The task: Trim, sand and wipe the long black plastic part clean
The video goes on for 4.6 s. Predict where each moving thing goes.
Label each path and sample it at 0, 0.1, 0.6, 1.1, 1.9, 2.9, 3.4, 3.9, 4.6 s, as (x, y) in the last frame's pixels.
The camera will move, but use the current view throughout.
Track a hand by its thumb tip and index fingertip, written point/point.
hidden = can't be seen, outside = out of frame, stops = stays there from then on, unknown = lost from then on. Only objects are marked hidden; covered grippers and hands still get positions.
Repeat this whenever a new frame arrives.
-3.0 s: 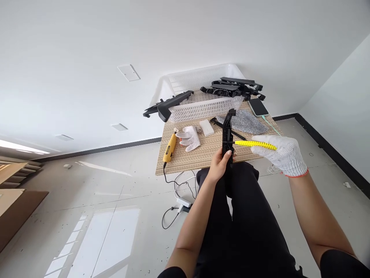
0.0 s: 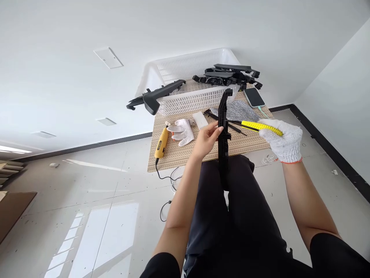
yellow utility knife: (258, 127) (250, 127) (249, 127) (247, 130) hidden hidden hidden (265, 127) (253, 126)
left hand: (225, 127)/(225, 124) (222, 132)/(227, 134) (220, 139)/(229, 144) (221, 138)/(229, 144) (227, 123)/(223, 126) (227, 146)/(225, 150) (230, 148)/(230, 145) (231, 111)/(230, 106) (229, 146)/(230, 144)
right hand: (257, 130)/(255, 120) (252, 129)/(252, 121) stops

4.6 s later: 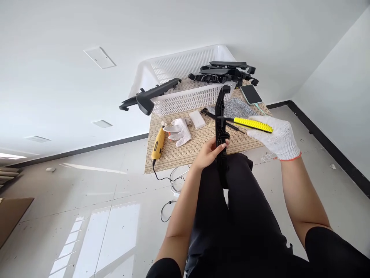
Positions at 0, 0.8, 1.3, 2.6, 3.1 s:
yellow utility knife: (250, 124) (264, 118) (246, 128) (228, 135) (233, 130)
left hand: (226, 144)/(228, 142) (224, 118)/(224, 117) (222, 131)/(223, 119) (225, 160)/(214, 135) (221, 159)/(221, 157)
right hand: (246, 132)/(245, 119) (257, 128)/(260, 113) (245, 134)/(244, 121) (233, 139)/(231, 128) (233, 137)/(234, 126)

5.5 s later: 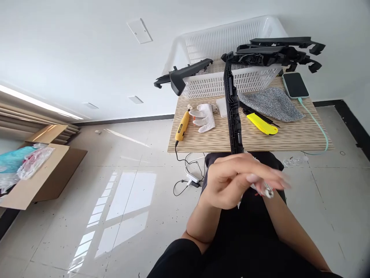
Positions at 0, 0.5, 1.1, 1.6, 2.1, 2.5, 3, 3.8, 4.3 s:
long black plastic part: hidden (234, 128) (223, 130) (231, 128) (242, 131) (253, 133) (254, 132) (245, 128) (245, 130)
white sanding block: (222, 107) (222, 107) (224, 103) (244, 112) (274, 121) (298, 120) (280, 113) (262, 111) (263, 119)
left hand: (252, 182)/(270, 176) (234, 143)/(229, 136) (232, 141)/(233, 142) (231, 136)/(234, 139) unknown

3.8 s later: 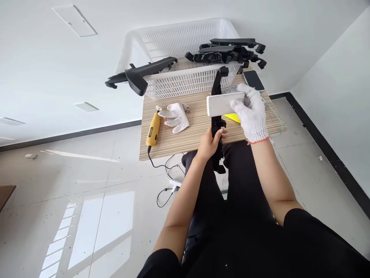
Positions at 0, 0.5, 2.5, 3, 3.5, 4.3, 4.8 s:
white sanding block: (225, 103) (227, 110) (243, 116) (229, 105) (222, 112) (247, 117) (260, 130)
left hand: (223, 128)/(222, 129) (225, 130)/(223, 130) (225, 144)/(211, 133) (222, 140)/(219, 142) (221, 141)/(218, 142) (223, 149)/(218, 143) (219, 135)/(218, 131)
right hand: (229, 103)/(234, 91) (231, 106)/(237, 94) (242, 117)/(242, 115) (228, 105)/(231, 108) (229, 107)/(227, 109) (252, 117)/(257, 128) (263, 135)/(262, 133)

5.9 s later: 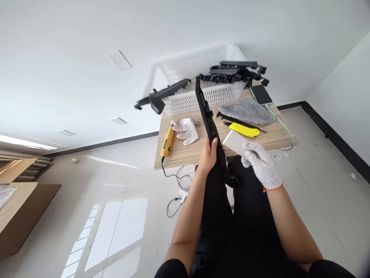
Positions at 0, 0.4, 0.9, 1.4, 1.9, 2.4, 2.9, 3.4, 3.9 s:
long black plastic part: (211, 130) (214, 122) (211, 122) (218, 125) (213, 126) (219, 125) (227, 123) stops
white sanding block: (237, 143) (223, 133) (221, 132) (217, 128) (218, 132) (220, 135) (227, 135) (227, 139) (228, 144)
left hand: (215, 135)/(216, 137) (219, 139)/(217, 136) (221, 152)/(213, 142) (218, 152)/(213, 142) (219, 155)/(216, 150) (220, 157)/(216, 155) (227, 161)/(221, 161) (224, 162)/(221, 161) (226, 164)/(221, 162)
right hand: (248, 150)/(247, 145) (228, 134)/(227, 135) (226, 134)/(224, 133) (225, 128)/(222, 121) (227, 134)/(225, 130) (227, 135)/(226, 135) (234, 137)/(232, 135) (234, 139)/(232, 137) (236, 141)/(235, 140)

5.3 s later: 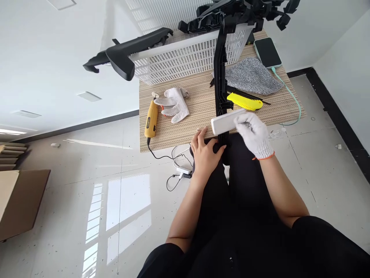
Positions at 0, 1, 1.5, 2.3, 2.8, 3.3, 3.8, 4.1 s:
long black plastic part: (221, 96) (223, 97) (225, 94) (225, 85) stops
left hand: (222, 146)/(218, 144) (221, 143)/(218, 142) (221, 143)/(219, 142) (205, 111)/(203, 96) (206, 132)/(204, 116) (200, 147)/(194, 130) (199, 150)/(193, 132) (199, 151)/(193, 133)
right hand: (238, 122)/(237, 120) (235, 130)/(235, 128) (236, 132)/(235, 128) (234, 131)/(232, 128) (237, 131)/(235, 128) stops

